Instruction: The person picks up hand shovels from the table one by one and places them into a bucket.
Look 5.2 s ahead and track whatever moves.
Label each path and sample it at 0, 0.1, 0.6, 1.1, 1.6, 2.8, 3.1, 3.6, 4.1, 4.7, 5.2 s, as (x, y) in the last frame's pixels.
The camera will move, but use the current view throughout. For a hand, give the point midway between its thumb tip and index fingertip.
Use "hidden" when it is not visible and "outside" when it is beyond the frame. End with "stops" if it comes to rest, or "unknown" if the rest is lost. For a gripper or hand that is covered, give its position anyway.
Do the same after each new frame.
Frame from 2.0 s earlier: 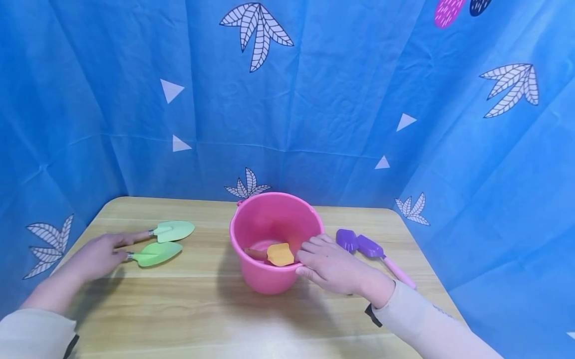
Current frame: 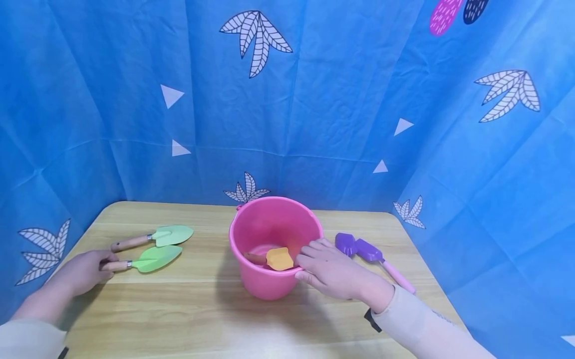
bright green pointed trowel with wooden handle: (137, 264) (137, 264) (139, 264) (140, 264) (144, 263) (158, 244) (164, 243) (173, 246) (183, 239) (191, 228) (191, 217)
left hand: (108, 269) (108, 269) (111, 268) (111, 269) (115, 268) (141, 241) (152, 235) (166, 231) (179, 224) (183, 209) (180, 196)

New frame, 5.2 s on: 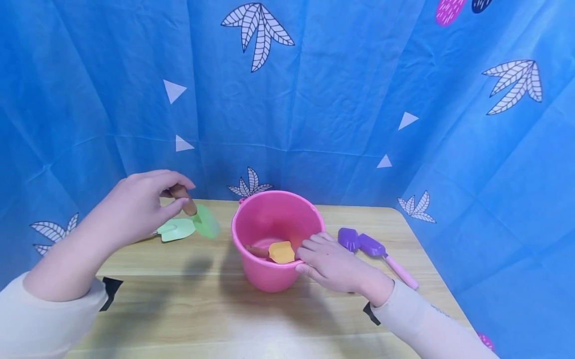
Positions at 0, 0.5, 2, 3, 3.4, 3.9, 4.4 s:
bright green pointed trowel with wooden handle: (195, 214) (195, 198) (236, 210) (260, 230) (264, 235) (267, 240) (270, 243)
left hand: (184, 194) (180, 182) (218, 198) (247, 217) (255, 223) (262, 229) (264, 235)

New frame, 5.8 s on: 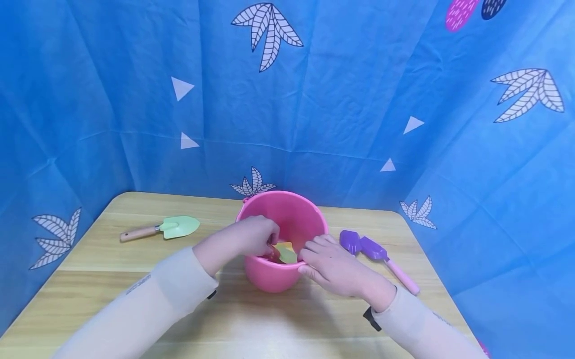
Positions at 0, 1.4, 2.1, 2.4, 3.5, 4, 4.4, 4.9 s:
left hand: (271, 254) (270, 254) (277, 234) (264, 219) (215, 200) (190, 197) (176, 196) (161, 198)

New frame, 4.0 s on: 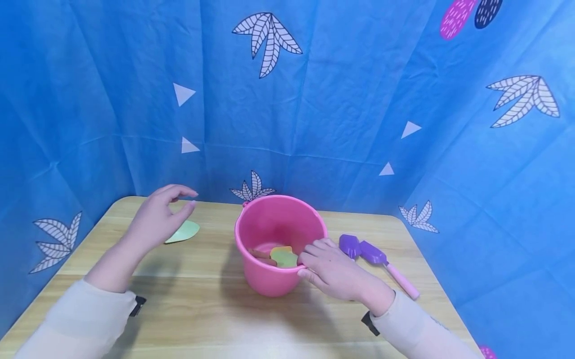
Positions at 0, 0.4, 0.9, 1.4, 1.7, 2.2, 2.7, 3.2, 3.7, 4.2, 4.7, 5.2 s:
pale mint shovel with wooden handle: (169, 236) (169, 236) (169, 236) (169, 236) (169, 236) (169, 236) (169, 236) (159, 231) (157, 233) (159, 235) (159, 237) (167, 232)
left hand: (191, 201) (177, 199) (162, 202) (149, 207) (145, 211) (147, 224) (145, 230) (141, 235) (137, 240) (136, 244) (139, 247) (147, 244)

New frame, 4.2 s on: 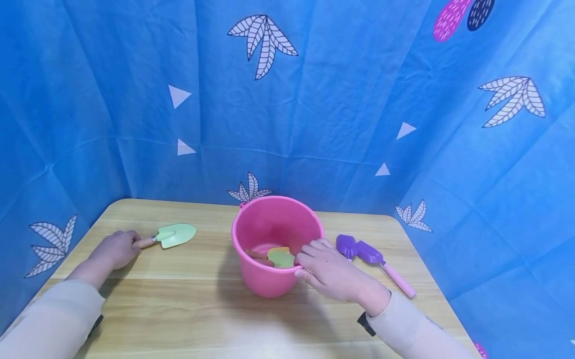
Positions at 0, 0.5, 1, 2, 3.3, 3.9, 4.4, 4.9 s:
pale mint shovel with wooden handle: (157, 238) (157, 240) (164, 236) (171, 230) (184, 223) (185, 223) (188, 227) (197, 226)
left hand: (133, 247) (135, 249) (143, 246) (151, 236) (167, 223) (172, 220) (176, 221) (186, 219)

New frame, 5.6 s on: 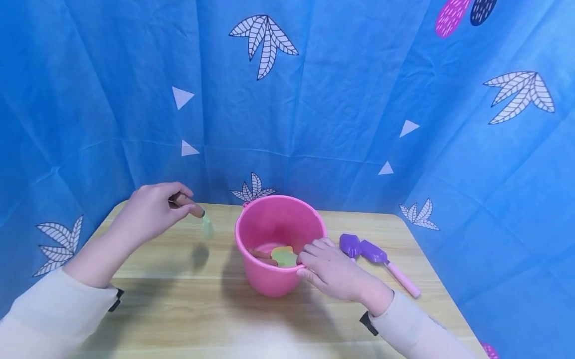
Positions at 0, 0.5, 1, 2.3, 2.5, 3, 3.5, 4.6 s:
pale mint shovel with wooden handle: (200, 212) (197, 204) (195, 191) (231, 190) (238, 195) (253, 208) (263, 217) (277, 235)
left hand: (187, 204) (184, 192) (179, 180) (212, 178) (220, 184) (240, 199) (254, 209) (274, 227)

